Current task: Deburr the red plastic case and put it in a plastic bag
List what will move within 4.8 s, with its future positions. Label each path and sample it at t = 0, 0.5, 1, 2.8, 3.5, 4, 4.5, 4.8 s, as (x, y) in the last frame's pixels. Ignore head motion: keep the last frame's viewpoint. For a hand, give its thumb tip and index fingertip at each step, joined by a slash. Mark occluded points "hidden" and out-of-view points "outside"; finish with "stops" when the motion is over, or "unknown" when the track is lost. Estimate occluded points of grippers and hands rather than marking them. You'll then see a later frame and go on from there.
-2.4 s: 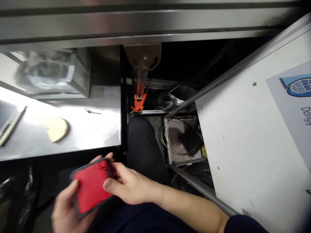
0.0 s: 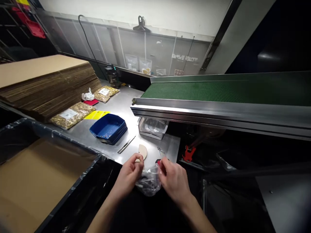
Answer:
red plastic case: (159, 163) (159, 163) (165, 171) (176, 221) outside outside outside outside
clear plastic bag: (149, 181) (144, 216) outside (171, 213) outside outside outside outside
left hand: (147, 163)/(145, 165) (131, 228)/(135, 231) outside outside outside/(159, 232) outside/(151, 227) (126, 220)/(144, 218) (128, 222)/(148, 218)
right hand: (161, 167)/(161, 169) (148, 209)/(152, 207) (164, 176)/(164, 180) (181, 222)/(180, 230) outside outside outside outside

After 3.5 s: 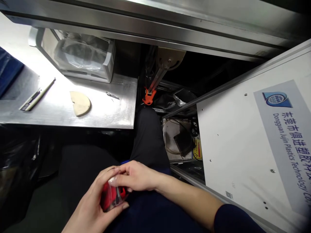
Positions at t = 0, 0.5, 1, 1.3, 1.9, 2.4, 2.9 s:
red plastic case: (113, 195) (104, 201) (85, 205) (72, 222) outside outside outside
clear plastic bag: (113, 196) (102, 203) (89, 204) (87, 206) (89, 223) (96, 221) (112, 216)
left hand: (122, 200)/(116, 171) (93, 195)/(108, 171) (63, 185)/(92, 170) (64, 186)/(93, 169) (70, 200)/(97, 181) (74, 212)/(106, 179) (110, 214)/(122, 181)
right hand: (108, 186)/(114, 188) (125, 184)/(122, 178) (118, 190)/(115, 191) (101, 217)/(109, 187) (108, 216)/(110, 202) (118, 201)/(116, 207) (124, 201)/(124, 198)

